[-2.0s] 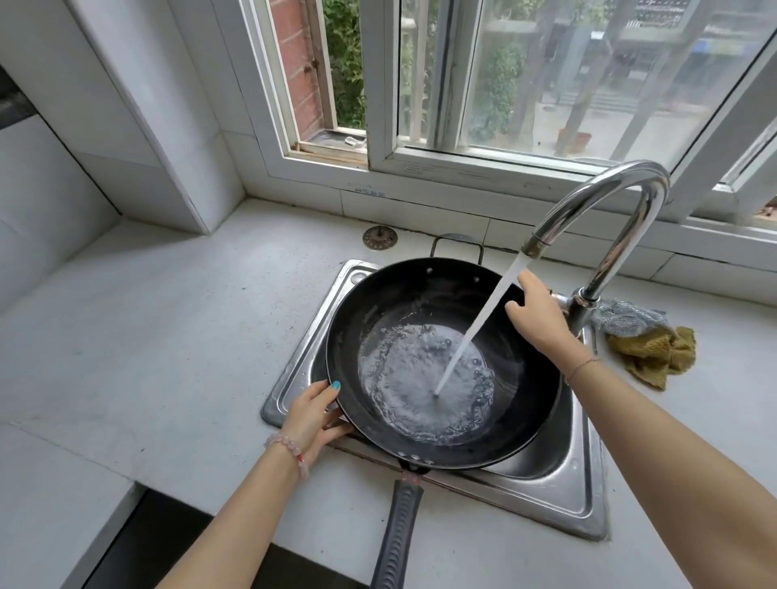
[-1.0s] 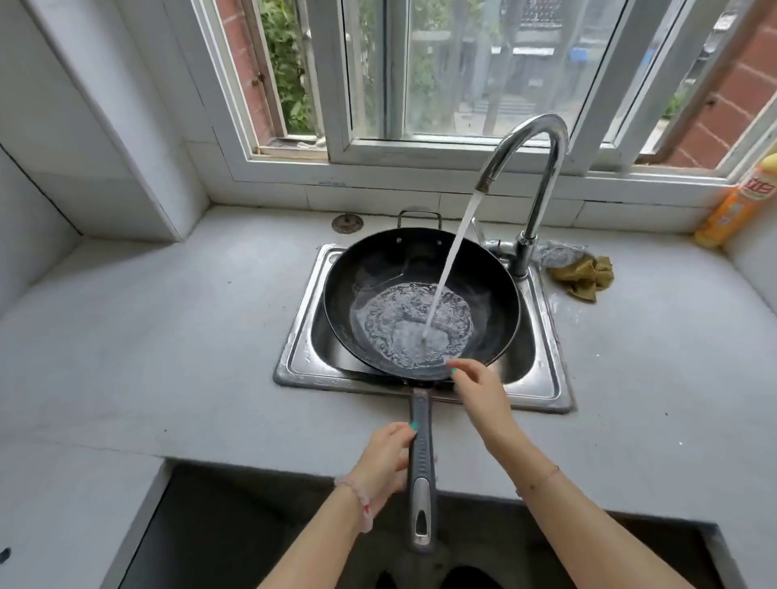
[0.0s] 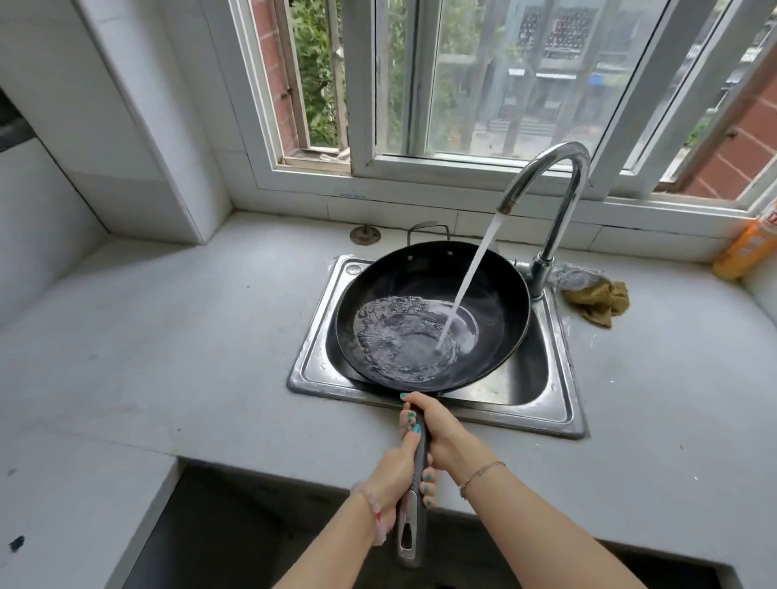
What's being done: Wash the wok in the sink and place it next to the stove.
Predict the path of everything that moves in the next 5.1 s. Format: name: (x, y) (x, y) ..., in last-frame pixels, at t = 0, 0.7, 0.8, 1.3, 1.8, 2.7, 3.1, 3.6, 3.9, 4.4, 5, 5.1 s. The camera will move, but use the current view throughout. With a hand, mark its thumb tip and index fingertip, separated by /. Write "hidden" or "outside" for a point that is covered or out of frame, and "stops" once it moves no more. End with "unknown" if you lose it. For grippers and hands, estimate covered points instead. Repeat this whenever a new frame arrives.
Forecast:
black wok with long handle: (432, 316) (437, 323) (437, 326) (438, 325) (434, 295) (419, 238) (421, 251) (431, 254) (406, 252) (411, 289) (455, 330) (460, 333)
left hand: (417, 428)/(425, 462) (432, 431)/(436, 476) (427, 429)/(430, 471) (415, 413)/(416, 464) (426, 426)/(431, 479) (429, 397)/(429, 430) (431, 394)/(436, 437) (440, 396)/(448, 438) (415, 393)/(417, 427) (412, 394)/(407, 439) (431, 402)/(420, 425) (430, 404)/(415, 425)
right hand: (398, 397)/(410, 407) (400, 395)/(419, 407) (396, 393)/(417, 405) (391, 397)/(412, 403) (407, 399)/(423, 401) (391, 345)/(417, 354) (394, 360)/(419, 364) (403, 362)/(428, 365) (379, 355)/(406, 360) (368, 348)/(394, 358) (380, 364)/(420, 373) (393, 364)/(424, 374)

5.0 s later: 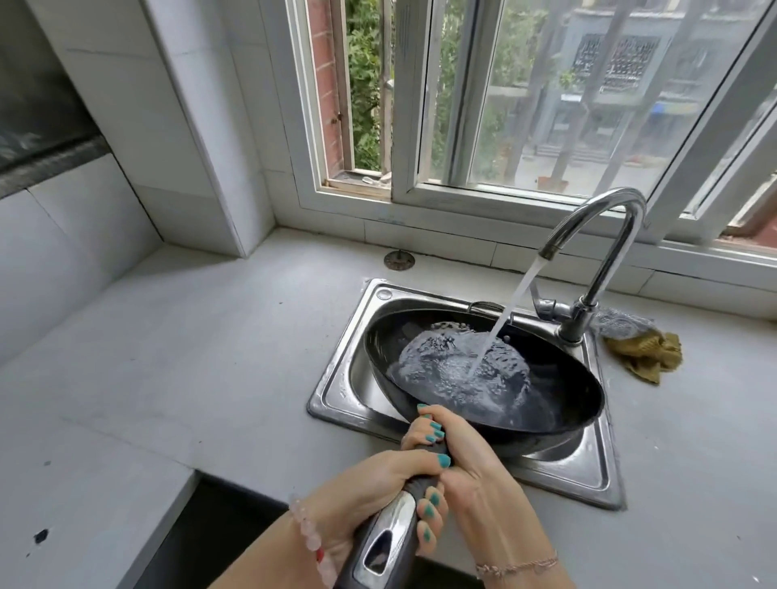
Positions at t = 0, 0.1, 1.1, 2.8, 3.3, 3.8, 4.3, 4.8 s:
black wok with long handle: (483, 376) (487, 381) (427, 335) hidden (414, 348) (421, 350) (446, 314) (467, 324)
left hand: (451, 461)/(437, 491) (450, 463)/(431, 490) (436, 502)/(430, 515) unknown
right hand: (401, 408)/(442, 425) (415, 408)/(446, 427) (384, 417)/(419, 426) unknown

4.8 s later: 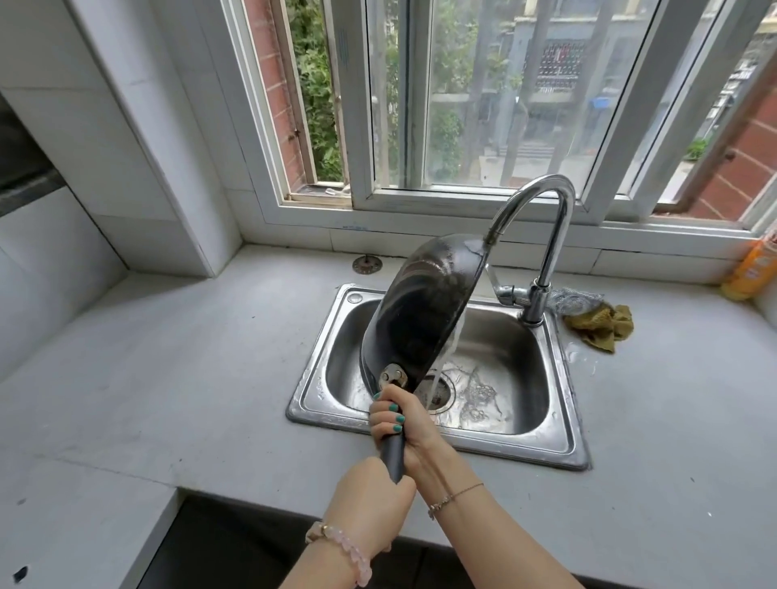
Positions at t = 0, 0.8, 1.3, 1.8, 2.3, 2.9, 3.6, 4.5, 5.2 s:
black wok with long handle: (424, 311) (426, 324) (420, 319) (431, 336) (436, 341) (426, 330) (397, 318) (455, 311) (435, 344)
left hand: (400, 475)/(396, 488) (429, 480)/(410, 487) (402, 463)/(385, 477) (415, 457)/(404, 473) (424, 448)/(402, 484) (424, 438)/(406, 468) (393, 443)/(383, 465) (442, 454)/(430, 469) (423, 475)/(421, 487)
right hand: (371, 397)/(398, 407) (375, 407)/(405, 414) (358, 389)/(380, 395) (379, 387)/(384, 396) (382, 404)/(405, 418) (378, 393)/(408, 407) unknown

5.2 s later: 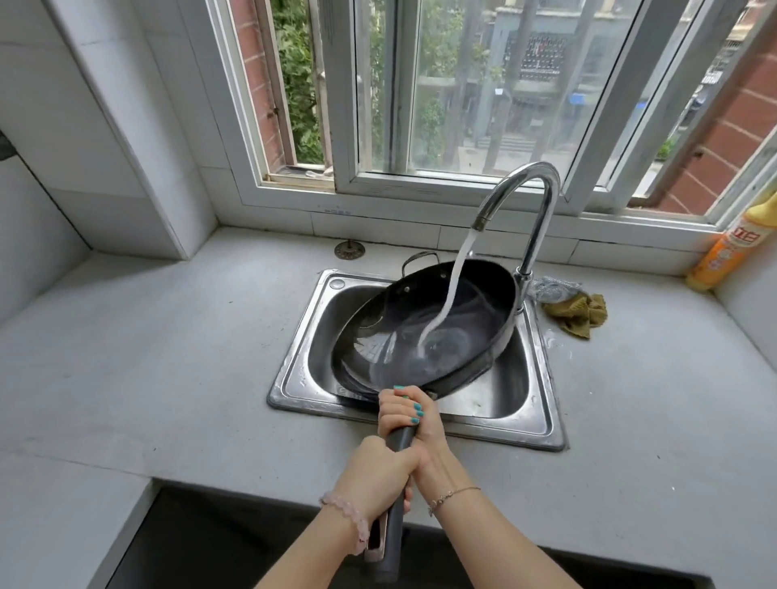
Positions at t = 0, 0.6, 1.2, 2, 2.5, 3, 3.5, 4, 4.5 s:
black wok with long handle: (425, 329) (429, 345) (430, 344) (434, 338) (437, 339) (441, 336) (438, 337) (431, 338) (429, 341)
chrome faucet lever: (483, 275) (483, 275) (483, 275) (483, 275) (478, 253) (480, 254) (492, 255) (486, 265) (486, 265)
left hand: (412, 458)/(410, 470) (430, 477)/(431, 493) (438, 440)/(433, 472) (438, 441)/(435, 451) (383, 370)/(375, 386) (365, 372)/(369, 364) (361, 374)/(363, 369) (355, 388)/(359, 384) (425, 446)/(439, 462)

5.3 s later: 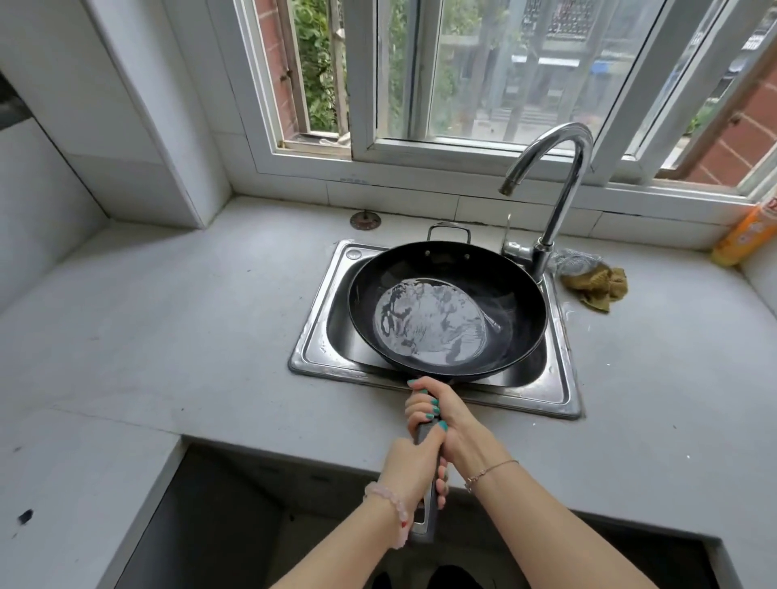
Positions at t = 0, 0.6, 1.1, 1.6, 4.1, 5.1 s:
black wok with long handle: (447, 308) (436, 275) (450, 253) (423, 244) (389, 245) (402, 265)
left hand: (444, 429)/(446, 460) (426, 413)/(427, 446) (437, 399)/(440, 432) (420, 391)/(422, 427) (335, 400)/(335, 400) (419, 437)/(415, 438)
right hand: (405, 385)/(435, 400) (389, 372)/(421, 381) (400, 359)/(430, 367) (378, 351)/(412, 360) (307, 314)/(341, 321) (363, 365)/(397, 371)

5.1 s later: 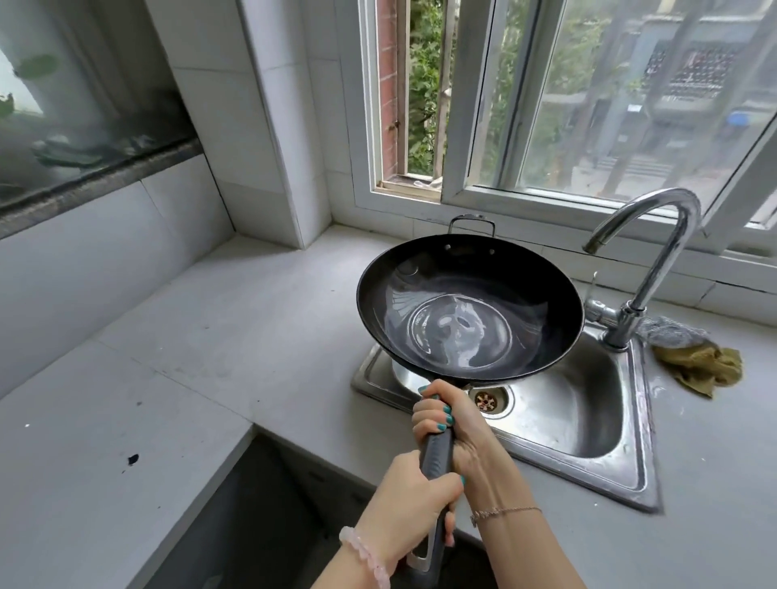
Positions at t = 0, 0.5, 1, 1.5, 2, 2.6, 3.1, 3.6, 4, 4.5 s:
black wok with long handle: (470, 307) (473, 325) (418, 377) outside hidden hidden hidden hidden hidden hidden
left hand: (460, 477)/(456, 477) (444, 510)/(443, 507) outside outside unknown
right hand: (418, 394)/(449, 407) (411, 417)/(443, 430) (354, 468)/(361, 506) outside unknown

